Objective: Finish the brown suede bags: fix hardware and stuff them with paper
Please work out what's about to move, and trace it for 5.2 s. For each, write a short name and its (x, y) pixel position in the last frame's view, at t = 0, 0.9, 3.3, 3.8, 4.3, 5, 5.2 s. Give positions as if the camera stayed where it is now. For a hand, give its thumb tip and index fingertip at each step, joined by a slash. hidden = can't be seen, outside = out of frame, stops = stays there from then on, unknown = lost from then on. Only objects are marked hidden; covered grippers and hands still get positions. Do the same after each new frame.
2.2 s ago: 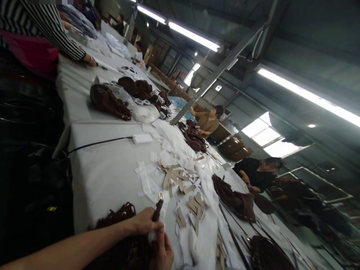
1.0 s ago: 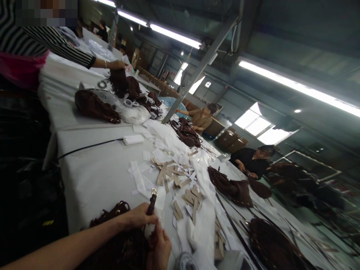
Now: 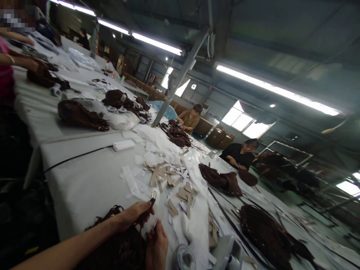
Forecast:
brown strap with gold clasp: (148, 208) (142, 226) (137, 251) (136, 254) (138, 258) (137, 256) (136, 263)
translucent white protective sleeve: (150, 227) (151, 243) (149, 255) (146, 256) (142, 260) (140, 255) (139, 261)
left hand: (152, 200)/(154, 213) (150, 240)/(146, 234) (141, 250)/(135, 258) (137, 254)/(137, 262) (139, 260)/(143, 261) (138, 259)/(143, 258) (137, 264)/(142, 261)
right hand: (160, 219)/(156, 225) (163, 236)/(158, 238) (162, 248)/(153, 244) (160, 248)/(152, 246) (157, 247)/(140, 254) (139, 260)/(138, 255) (144, 260)/(139, 266)

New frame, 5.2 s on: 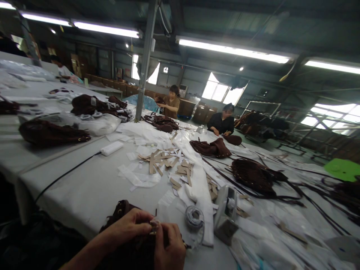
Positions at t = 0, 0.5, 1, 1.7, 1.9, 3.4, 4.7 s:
brown strap with gold clasp: (153, 227) (149, 232) (153, 216) (150, 210) (149, 207) (148, 200) (146, 198)
translucent white protective sleeve: (155, 226) (153, 227) (154, 214) (155, 204) (155, 203) (154, 193) (151, 192)
left hand: (153, 227)/(158, 225) (148, 225)/(152, 231) (154, 211)/(151, 219) (146, 216)/(152, 208) (149, 211)/(148, 213) (145, 202)/(146, 199) (141, 207)/(146, 192)
right hand: (159, 223)/(156, 229) (158, 224)/(154, 232) (155, 226)/(150, 221) (158, 207)/(151, 215) (155, 207)/(149, 214) (152, 205)/(147, 208) (147, 209)/(141, 210)

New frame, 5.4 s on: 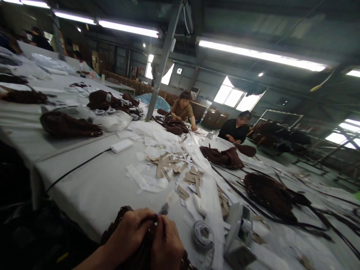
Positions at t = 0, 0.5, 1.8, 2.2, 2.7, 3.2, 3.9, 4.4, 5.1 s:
brown strap with gold clasp: (161, 213) (163, 213) (162, 211) (156, 197) (148, 196) (146, 198) (148, 205) (150, 197) (144, 201)
translucent white protective sleeve: (166, 206) (169, 209) (168, 209) (160, 193) (153, 187) (150, 191) (155, 201) (156, 195) (151, 200)
left hand: (150, 220)/(158, 221) (152, 218)/(159, 222) (152, 213)/(157, 212) (154, 198)/(155, 197) (142, 198)/(144, 206) (138, 203)/(138, 211) (138, 210)/(144, 200) (142, 200)/(140, 204) (132, 200)/(132, 208)
right hand: (161, 221)/(156, 218) (163, 218)/(159, 219) (154, 220)/(149, 220) (146, 211)/(145, 202) (144, 207)/(139, 205) (141, 209)/(149, 199) (153, 198)/(147, 199) (145, 195)/(143, 197) (137, 204)/(132, 213)

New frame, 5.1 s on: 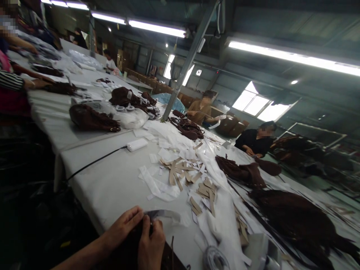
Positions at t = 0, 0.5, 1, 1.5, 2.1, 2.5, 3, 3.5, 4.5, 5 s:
brown strap with gold clasp: (156, 214) (159, 213) (154, 218) (154, 218) (155, 218) (153, 218) (150, 222) (151, 214) (152, 216) (159, 226)
translucent white protective sleeve: (164, 214) (165, 214) (160, 220) (160, 219) (159, 219) (157, 218) (154, 220) (155, 212) (157, 215) (163, 226)
left hand: (145, 212)/(144, 219) (143, 209)/(140, 215) (141, 208)/(137, 216) (138, 209)/(133, 217) (137, 210)/(129, 220) (135, 210)/(128, 220) (135, 214)/(130, 224) (132, 219)/(139, 217) (138, 220)/(145, 215) (137, 230)/(143, 222)
right hand: (149, 217)/(143, 224) (155, 212)/(150, 211) (140, 219)/(138, 223) (145, 218)/(145, 211) (151, 217)/(151, 210) (148, 216)/(145, 222) (154, 217)/(151, 216) (151, 205)/(150, 205) (164, 209)/(165, 202) (176, 218)/(169, 213)

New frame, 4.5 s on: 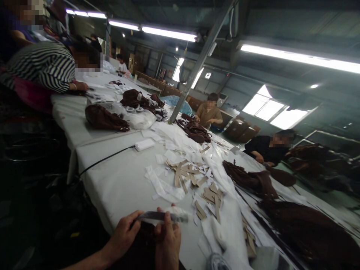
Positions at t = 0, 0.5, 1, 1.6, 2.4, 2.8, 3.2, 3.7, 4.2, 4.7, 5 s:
brown strap with gold clasp: (157, 216) (164, 227) (167, 239) (203, 254) outside (188, 269) (191, 269) (196, 242) (191, 237) (179, 228) (182, 230)
translucent white protective sleeve: (162, 216) (168, 227) (171, 239) (211, 252) outside outside (191, 269) (196, 241) (191, 235) (180, 225) (182, 227)
left hand: (144, 218)/(150, 214) (142, 228)/(148, 222) (143, 242)/(146, 233) (198, 262)/(199, 263) (187, 266)/outside (187, 255)/(172, 263) (192, 265)/(178, 269) (189, 244)/(179, 246) (185, 234)/(180, 234) (174, 218)/(178, 214) (182, 231)/(182, 231)
right hand: (169, 211)/(170, 204) (181, 221)/(174, 215) (194, 232)/(188, 236) (196, 253)/(191, 244) (198, 258)/outside (219, 267)/(208, 257) (202, 260)/(188, 269) (212, 230)/(200, 235) (211, 231)/(190, 230) (183, 230)/(174, 229) (182, 231)/(174, 228)

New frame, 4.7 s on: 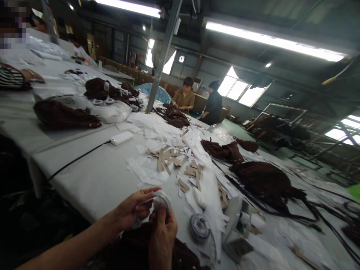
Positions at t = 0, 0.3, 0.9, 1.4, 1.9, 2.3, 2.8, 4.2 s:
brown strap with gold clasp: (161, 200) (163, 201) (161, 199) (162, 203) (161, 202) (160, 202) (161, 206) (160, 220)
translucent white protective sleeve: (161, 198) (164, 199) (161, 198) (162, 201) (161, 201) (160, 200) (162, 205) (160, 218)
left hand: (154, 194)/(159, 190) (162, 201)/(164, 202) (161, 194)/(158, 204) (162, 203)/(164, 210) (160, 206)/(161, 213) (158, 207)/(159, 214) (161, 209)/(164, 215) (160, 224)/(158, 228)
right hand: (164, 201)/(158, 203) (163, 202)/(157, 202) (159, 209)/(160, 201) (160, 212)/(158, 209) (161, 215)/(157, 212) (162, 214)/(157, 210) (160, 220)/(157, 216) (163, 219)/(158, 232)

